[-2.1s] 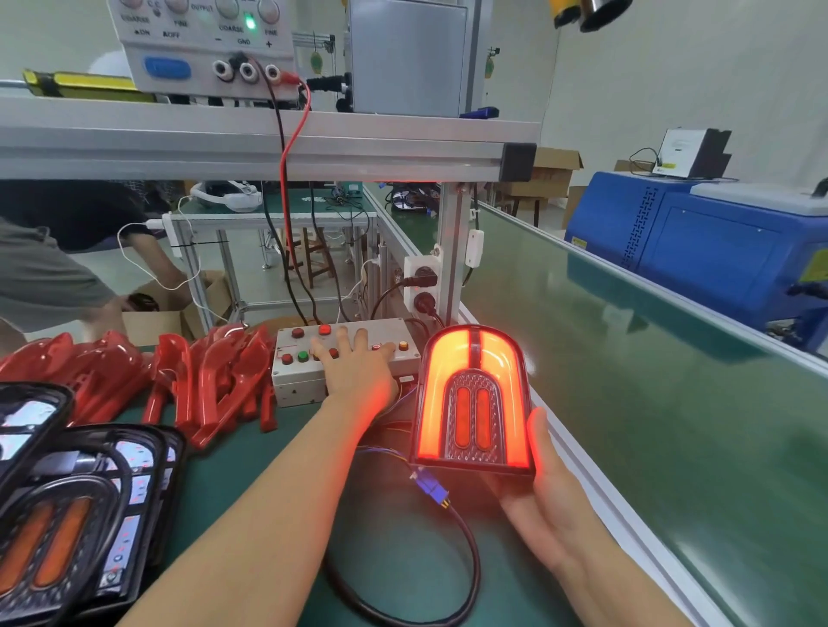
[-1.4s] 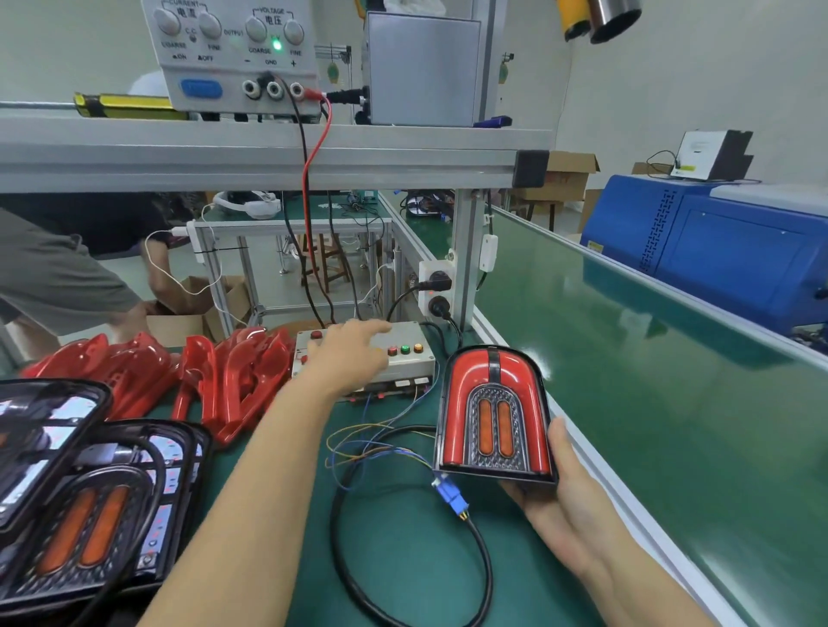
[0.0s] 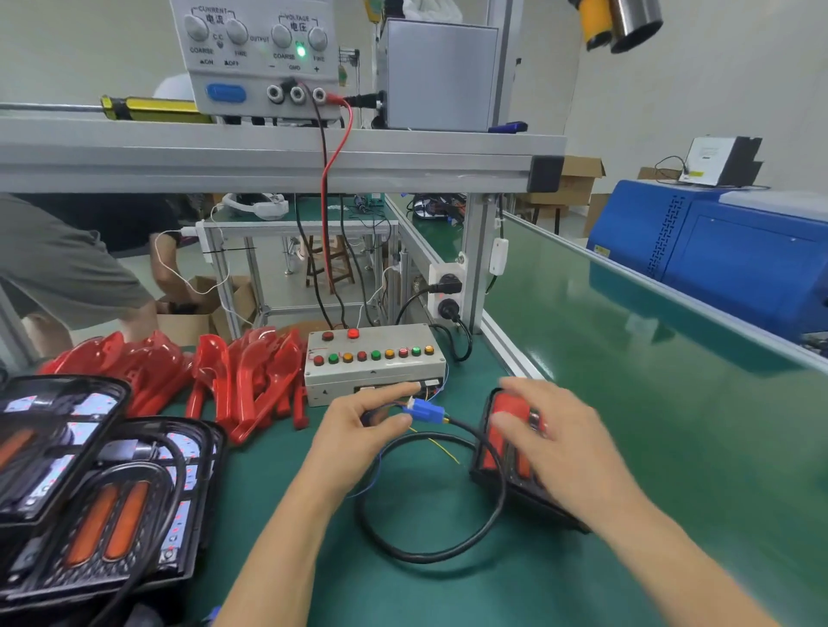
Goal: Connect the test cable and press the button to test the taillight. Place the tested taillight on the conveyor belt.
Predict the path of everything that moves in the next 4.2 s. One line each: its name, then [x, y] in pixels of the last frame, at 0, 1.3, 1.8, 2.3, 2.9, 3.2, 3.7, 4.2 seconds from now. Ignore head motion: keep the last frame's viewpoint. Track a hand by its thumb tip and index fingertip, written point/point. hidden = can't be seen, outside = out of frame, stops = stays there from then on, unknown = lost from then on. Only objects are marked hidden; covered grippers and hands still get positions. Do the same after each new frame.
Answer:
taillight with red trim and black cable: [517, 455] [535, 453] [552, 427] [722, 332] [656, 365] [664, 370] [667, 377] [667, 377]
test wires with white connector: [392, 416] [393, 441] [393, 441] [393, 441] [393, 441] [393, 441] [393, 441] [382, 463]
left hand: [409, 416]/[421, 386] [513, 444]/[475, 405] [517, 429]/[529, 416] [464, 478]/[446, 430] [437, 515]/[436, 459] [441, 520]/[433, 458] [428, 508]/[414, 433] [318, 454]/[345, 415]
right hand: [496, 413]/[499, 377] [580, 437]/[571, 437] [552, 444]/[540, 429] [724, 340]/[718, 344] [666, 363]/[687, 395] [672, 378]/[700, 416] [654, 408]/[682, 438] [405, 486]/[389, 462]

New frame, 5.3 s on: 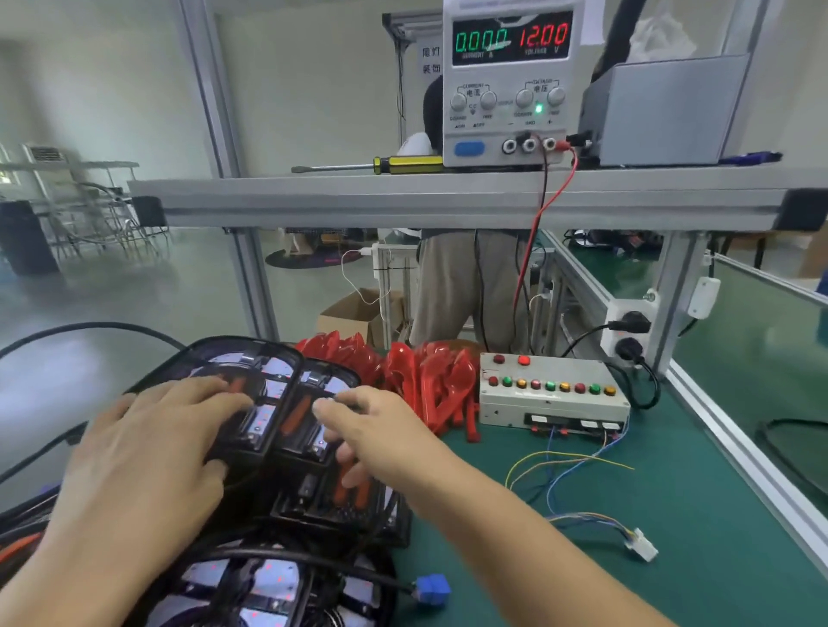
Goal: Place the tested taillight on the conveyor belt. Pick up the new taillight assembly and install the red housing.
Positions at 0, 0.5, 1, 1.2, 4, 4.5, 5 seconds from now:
black taillight assembly with cable: [230, 394] [254, 375] [434, 387] [506, 409] hidden [773, 500] [689, 496]
left hand: [195, 505]/[246, 426] [263, 436]/[282, 419] [210, 506]/[186, 371] [164, 521]/[166, 419] unknown
right hand: [313, 400]/[321, 400] [269, 375]/[246, 392] [475, 424]/[421, 393] [550, 458]/[489, 413] unknown

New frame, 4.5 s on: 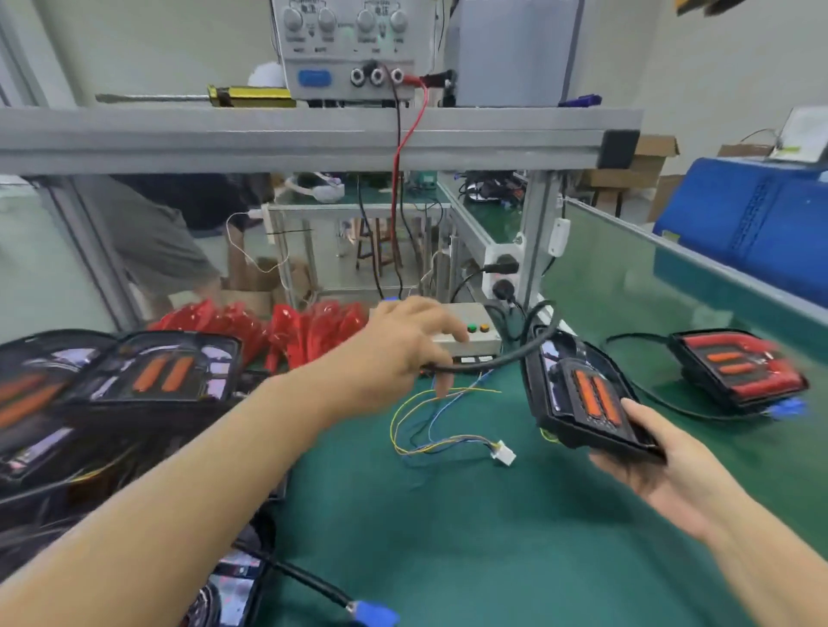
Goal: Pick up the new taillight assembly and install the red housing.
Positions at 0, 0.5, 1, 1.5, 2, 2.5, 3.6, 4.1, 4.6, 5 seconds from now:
black taillight assembly with cable: [589, 394] [539, 405] [524, 418] [520, 417] [523, 417] [520, 418] [511, 422] [527, 421] stops
curved red housing piece: hidden hidden hidden hidden hidden [322, 321] [501, 355] [522, 384] [511, 402] [489, 405]
left hand: [408, 357]/[450, 384] [402, 442]/[420, 439] [350, 318]/[352, 329] [311, 325]/[294, 329] [327, 376]/[313, 358] [325, 346]/[321, 349] [508, 355]/[504, 381] [496, 378]/[493, 386] [466, 356]/[502, 370] [464, 353]/[503, 369]
right hand: [618, 404]/[592, 403] [565, 406]/[543, 418] [550, 412]/[525, 435] [543, 410]/[521, 428] [544, 409]/[521, 427] [545, 410]/[523, 433] [509, 393]/[507, 390] [534, 427]/[515, 414] [537, 457]/[518, 420] [509, 499]/[512, 445]

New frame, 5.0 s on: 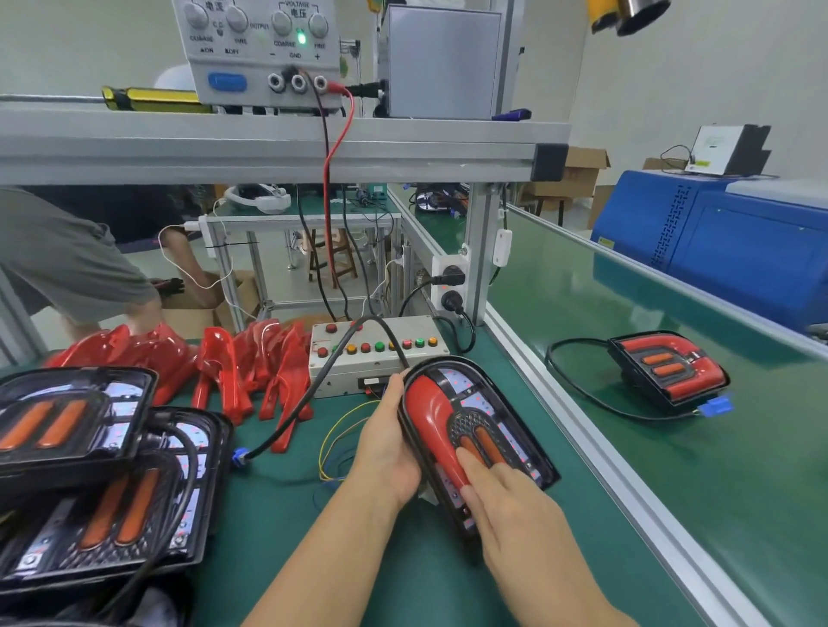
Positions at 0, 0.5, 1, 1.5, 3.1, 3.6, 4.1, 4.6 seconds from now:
black taillight assembly with cable: [476, 437] [463, 426] [476, 441] [478, 443] hidden hidden hidden [472, 461]
curved red housing piece: [435, 427] [428, 433] [431, 441] [429, 442] hidden hidden hidden [435, 460]
left hand: [408, 373]/[449, 387] [432, 387]/[415, 364] [438, 389]/[432, 378] [433, 386]/[434, 386] unknown
right hand: [459, 526]/[460, 468] [483, 495]/[494, 508] [457, 514]/[451, 479] [453, 526]/[450, 482] unknown

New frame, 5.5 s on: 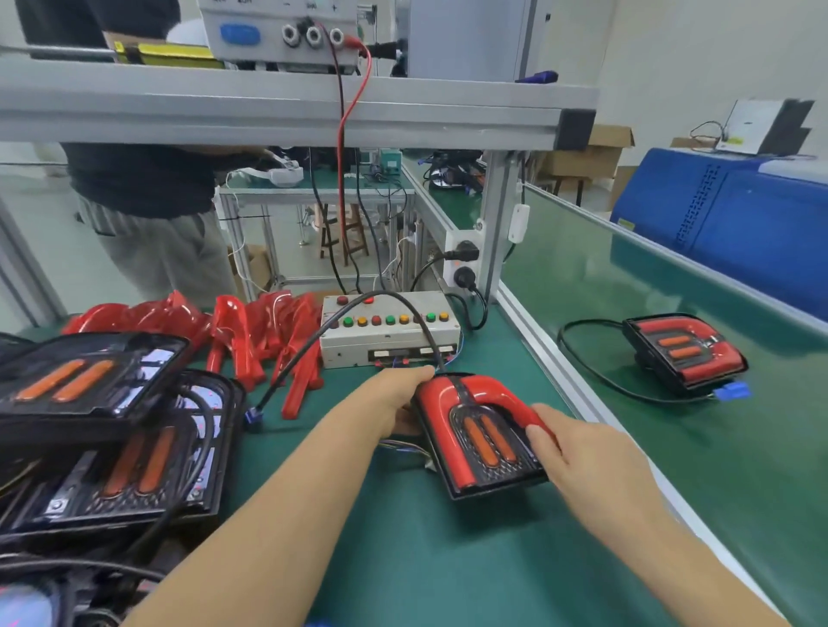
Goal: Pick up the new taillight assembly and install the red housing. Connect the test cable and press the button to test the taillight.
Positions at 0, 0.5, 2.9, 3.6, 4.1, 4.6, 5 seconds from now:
black taillight assembly with cable: [481, 436] [473, 445] hidden hidden hidden [516, 410] [490, 423]
curved red housing piece: [444, 429] [430, 447] hidden hidden hidden [473, 402] [467, 414]
curved red housing piece: [510, 403] [499, 404] hidden hidden hidden [545, 399] hidden
left hand: [438, 370]/[437, 390] [470, 371]/[455, 387] unknown
right hand: [530, 412]/[527, 424] [508, 446]/[511, 418] unknown

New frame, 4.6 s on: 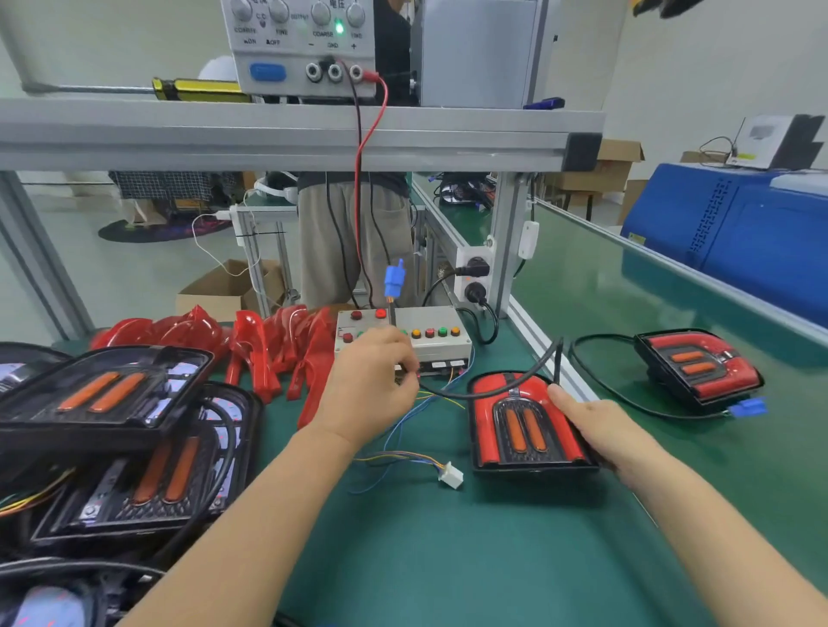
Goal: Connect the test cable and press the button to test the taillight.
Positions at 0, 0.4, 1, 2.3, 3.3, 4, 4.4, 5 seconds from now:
black taillight assembly with cable: [528, 424] [502, 437] [497, 435] [527, 412] [517, 425] [517, 425] [501, 412] [491, 394]
curved red housing piece: [485, 416] [479, 427] [479, 427] [479, 427] [479, 427] [477, 417] [462, 401] [457, 381]
curved red housing piece: [556, 414] hidden hidden [547, 407] [547, 407] [548, 409] [534, 402] [528, 387]
test wires with white connector: [404, 442] [404, 442] [410, 439] [392, 422] [386, 428] [374, 433] [363, 407] [363, 407]
left hand: [404, 378]/[411, 378] [419, 421]/[423, 420] [427, 463]/[449, 447] [410, 426]/[418, 428] [386, 461]/[412, 455] [395, 456]/[409, 442] [352, 365]/[348, 324] [350, 354]/[348, 330]
right hand: [543, 385]/[550, 436] [462, 355]/[455, 325] [479, 343]/[464, 330] [440, 423]/[433, 430] [564, 414]/[595, 444] [546, 415]/[528, 413] [544, 415]/[510, 415] [541, 407]/[510, 391]

